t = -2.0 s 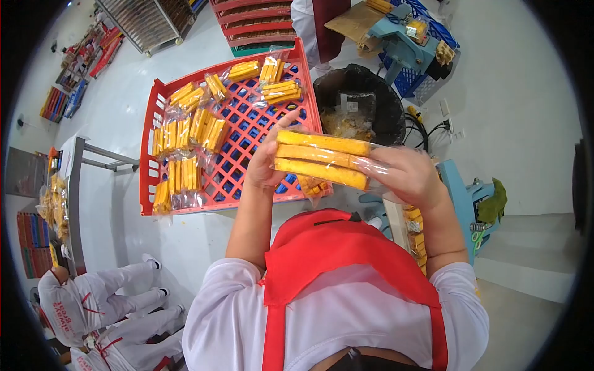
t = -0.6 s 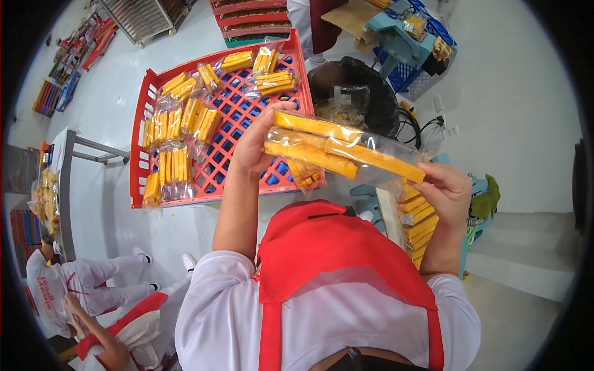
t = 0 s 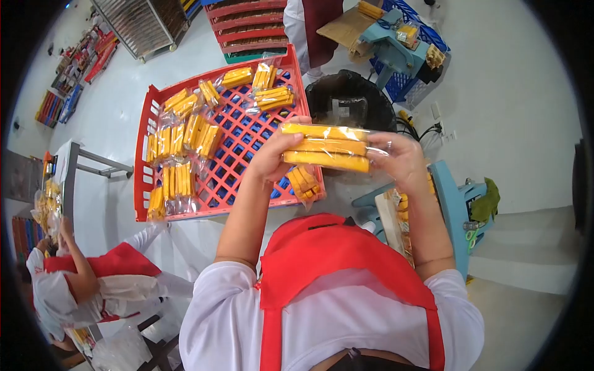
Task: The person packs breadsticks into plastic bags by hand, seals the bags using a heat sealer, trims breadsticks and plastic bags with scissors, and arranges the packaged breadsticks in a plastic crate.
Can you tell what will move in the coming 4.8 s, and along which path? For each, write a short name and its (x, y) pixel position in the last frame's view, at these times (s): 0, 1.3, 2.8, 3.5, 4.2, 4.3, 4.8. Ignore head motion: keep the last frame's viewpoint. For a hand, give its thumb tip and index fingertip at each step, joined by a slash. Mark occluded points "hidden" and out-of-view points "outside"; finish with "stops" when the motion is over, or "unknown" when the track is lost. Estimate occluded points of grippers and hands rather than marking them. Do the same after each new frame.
clear bag of breadsticks: (326, 147) (318, 125) (321, 115) (355, 137) (343, 139) (328, 142) (321, 163)
left hand: (298, 134)/(309, 120) (341, 152)/(287, 93) (321, 116)/(295, 82) (345, 166)/(345, 98) (292, 131)/(328, 131) (282, 127)/(315, 125) (282, 126)/(308, 134)
right hand: (374, 153)/(371, 140) (356, 133)/(328, 136) (361, 146)/(359, 103) (394, 148)/(401, 144) (407, 131)/(400, 124) (411, 151)/(396, 136) (366, 192)/(359, 148)

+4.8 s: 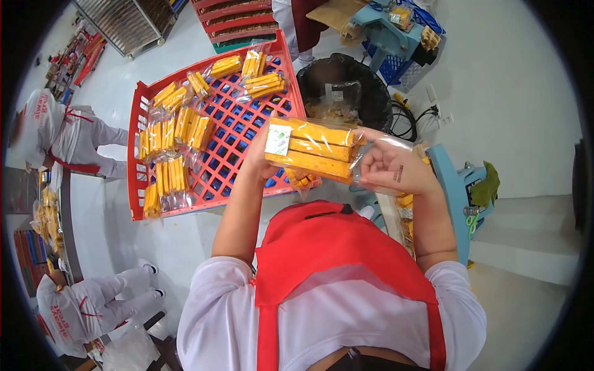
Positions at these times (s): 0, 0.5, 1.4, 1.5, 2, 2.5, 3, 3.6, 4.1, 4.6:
clear bag of breadsticks: (314, 150) (315, 151) (330, 161) (325, 161) (328, 164) (342, 168) (316, 132) (321, 118) (312, 105) (309, 114)
left hand: (271, 114)/(299, 121) (272, 120)/(293, 124) (278, 129)/(299, 132) (289, 133)/(312, 137) (292, 137)/(307, 141) (294, 139)/(316, 140) (293, 157)/(314, 128) (246, 124)/(288, 100) (275, 122)/(292, 94) (255, 124)/(283, 91)
right hand: (362, 181)/(353, 133) (354, 175)/(356, 132) (366, 186)/(362, 144) (359, 187)/(351, 145) (356, 195)/(355, 141) (368, 197)/(362, 147) (361, 158)/(365, 114) (369, 158)/(375, 98) (362, 139)/(373, 92) (368, 142)/(368, 102)

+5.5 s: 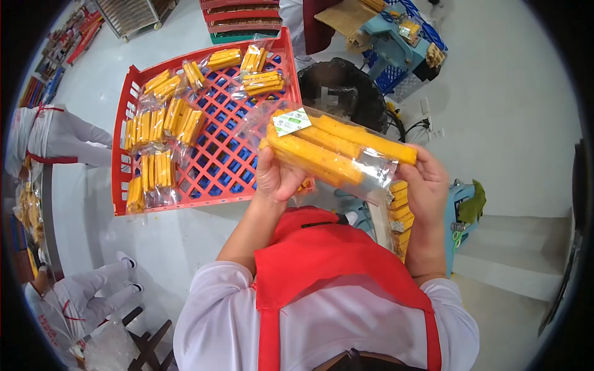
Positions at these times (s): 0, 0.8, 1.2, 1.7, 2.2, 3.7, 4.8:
clear bag of breadsticks: (325, 148) (332, 154) (336, 158) (339, 166) (341, 182) (350, 198) (343, 187)
left hand: (264, 148)/(286, 119) (294, 164)/(309, 131) (296, 169)/(313, 135) (228, 140)/(292, 120) (286, 145)/(299, 148) (306, 184)/(305, 170) (289, 148)/(307, 137)
right hand: (404, 164)/(402, 143) (379, 173)/(385, 148) (374, 187)/(369, 162) (390, 187)/(374, 166) (390, 200)/(369, 179) (397, 209)/(394, 187) (387, 201)/(382, 178)

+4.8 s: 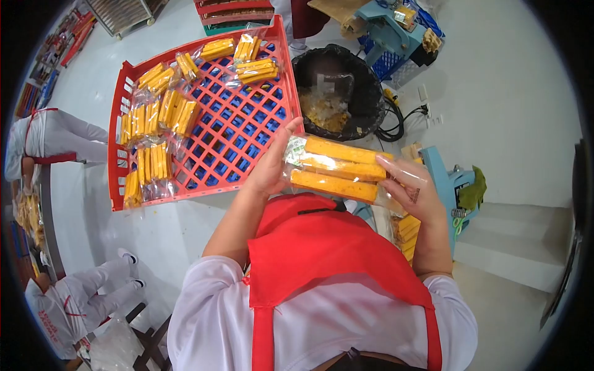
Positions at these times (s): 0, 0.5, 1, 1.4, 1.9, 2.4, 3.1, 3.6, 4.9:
clear bag of breadsticks: (338, 170) (330, 168) (317, 156) (317, 135) (348, 135) (360, 111) (341, 111) (323, 82) (260, 141)
left hand: (281, 131)/(300, 120) (299, 153)/(302, 124) (280, 133)/(297, 122) (270, 120)/(294, 118) (259, 105)/(265, 97) (361, 144)/(349, 79) (328, 87)/(354, 88) (327, 97)/(323, 58) (241, 152)/(234, 125)
right hand: (384, 184)/(378, 159) (382, 183)/(374, 161) (371, 181)/(353, 164) (384, 153)/(373, 143) (385, 134)/(387, 134) (389, 108)/(391, 100) (359, 72)/(343, 67) (365, 93)/(331, 89) (267, 152)/(262, 119)

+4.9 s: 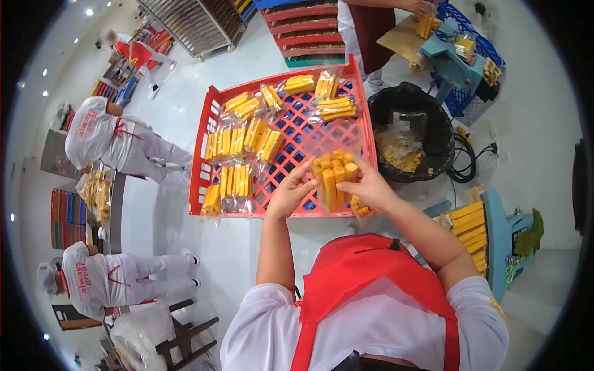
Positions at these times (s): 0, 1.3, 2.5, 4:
clear bag of breadsticks: (335, 176) (333, 200) stops
clear bag of breadsticks: (269, 146) (269, 146) (341, 143) (370, 122)
left hand: (317, 184)/(312, 160) (291, 192)/(290, 188) (303, 97)/(293, 86) (373, 130)/(358, 93)
right hand: (338, 187)/(336, 158) (374, 155)/(375, 144) (369, 136)/(337, 142) (413, 144)/(398, 119)

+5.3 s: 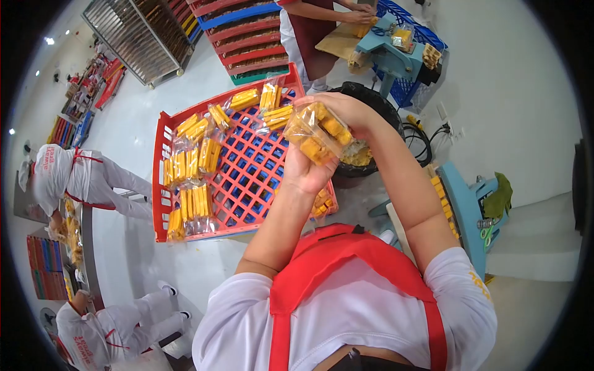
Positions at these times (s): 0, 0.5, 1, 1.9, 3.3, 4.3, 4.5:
clear bag of breadsticks: (318, 133) (311, 131) (319, 136) (306, 159) (316, 171) (297, 140) (307, 141)
left hand: (299, 123)/(321, 111) (295, 118)/(327, 107) (258, 138)/(291, 124) (255, 147)/(285, 139) (262, 155)/(278, 154) (259, 170)/(266, 128) (261, 167)/(272, 127)
right hand: (310, 101)/(296, 106) (350, 67)/(348, 56) (389, 105)/(384, 109) (372, 161)/(364, 132) (350, 196)/(339, 146) (336, 172)/(329, 116) (346, 177)/(341, 117)

